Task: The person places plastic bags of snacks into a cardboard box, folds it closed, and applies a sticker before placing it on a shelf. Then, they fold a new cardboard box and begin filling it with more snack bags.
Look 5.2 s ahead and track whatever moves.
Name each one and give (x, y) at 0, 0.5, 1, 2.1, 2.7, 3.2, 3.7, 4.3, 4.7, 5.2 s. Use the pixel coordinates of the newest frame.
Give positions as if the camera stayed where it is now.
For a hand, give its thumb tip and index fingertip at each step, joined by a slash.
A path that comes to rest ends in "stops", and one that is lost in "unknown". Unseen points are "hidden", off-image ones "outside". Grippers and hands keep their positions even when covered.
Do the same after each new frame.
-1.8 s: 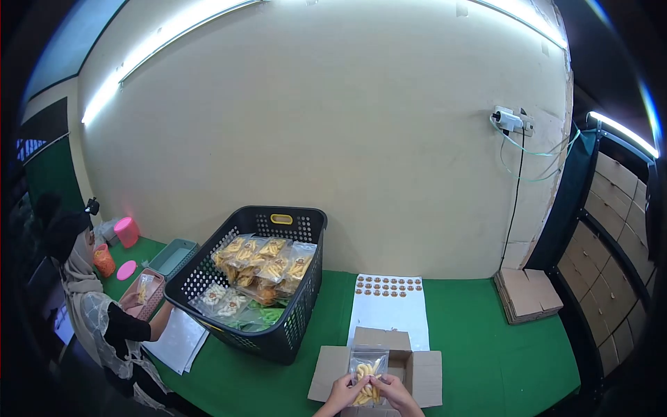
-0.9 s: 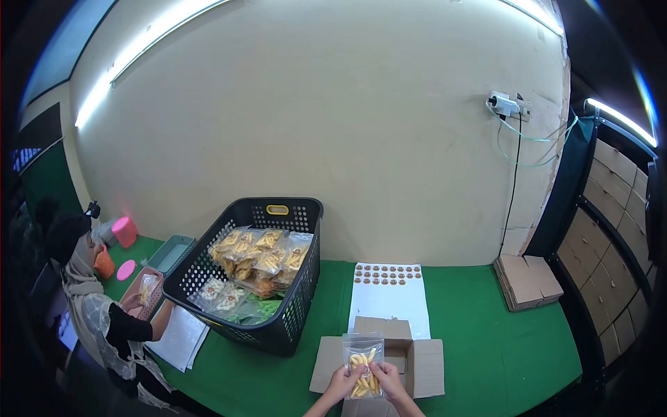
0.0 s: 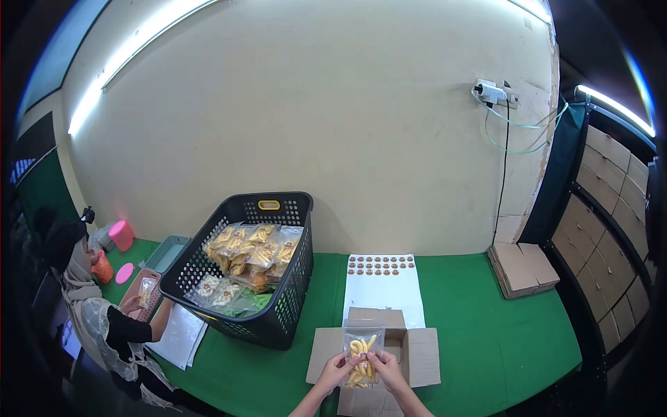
clear bag of yellow snack sticks: (362, 359) (364, 357) (363, 350) (355, 341) (343, 339) (347, 346) (358, 351) stops
left hand: (356, 357)/(359, 354) (357, 352)/(358, 353) (357, 363)/(357, 354) (349, 351)/(351, 350) (339, 343)/(341, 341) (341, 349)/(343, 345) (352, 351)/(352, 355) (350, 353)/(350, 355) (353, 359)/(354, 351) (344, 356)/(345, 349)
right hand: (369, 355)/(364, 354) (366, 359)/(362, 355) (361, 361)/(360, 354) (357, 351)/(355, 346) (345, 349)/(350, 344) (354, 350)/(350, 350) (366, 348)/(360, 350) (355, 363)/(353, 357) (359, 362)/(358, 353) (357, 364)/(358, 352)

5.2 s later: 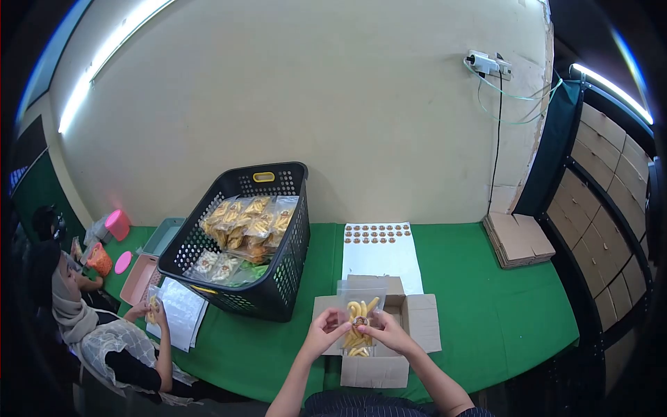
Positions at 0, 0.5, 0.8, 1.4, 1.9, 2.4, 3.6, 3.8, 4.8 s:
clear bag of yellow snack sticks: (360, 317) (348, 321) (323, 332) (321, 324) (358, 326) (324, 330) (375, 299) (372, 302) (375, 307)
left hand: (346, 321)/(346, 314) (346, 313)/(345, 313) (335, 310)/(334, 316) (331, 301)/(332, 303) (363, 332)/(359, 322) (341, 313)/(341, 315) (360, 327)/(360, 304) (354, 323)/(357, 304) (352, 323)/(361, 337)
right hand: (359, 328)/(359, 316) (362, 324)/(368, 317) (343, 324)/(350, 325) (342, 341)/(352, 343) (367, 324)/(363, 324) (348, 318)/(354, 321) (404, 303)/(397, 305) (408, 297)/(403, 295) (377, 321)/(369, 331)

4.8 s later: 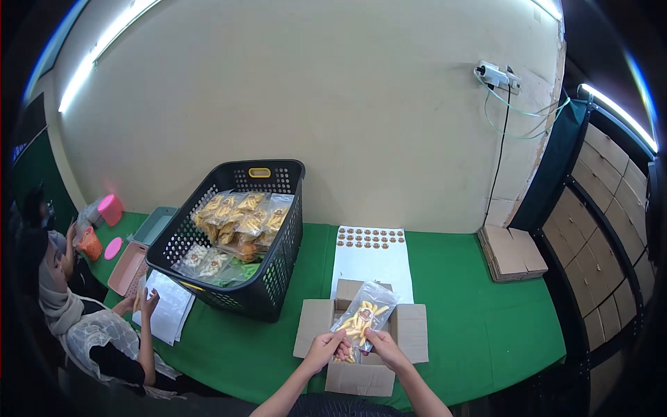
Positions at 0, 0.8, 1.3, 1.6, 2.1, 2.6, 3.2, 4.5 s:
clear bag of yellow snack sticks: (365, 316) (364, 335) (359, 337) (361, 337) (361, 338) (354, 339) (348, 340) (341, 339)
left hand: (341, 331)/(348, 346) (352, 349)/(353, 336) (353, 353)/(354, 336) (355, 355)/(356, 336) (360, 355)/(354, 331) (357, 348)/(354, 329) (241, 280)/(243, 274) (247, 286)/(246, 277)
right hand: (366, 331)/(358, 339) (365, 351)/(379, 339) (356, 359)/(372, 344) (360, 354)/(373, 336) (360, 355)/(360, 343) (354, 353)/(362, 341) (359, 344)/(363, 343) (258, 207)/(273, 208)

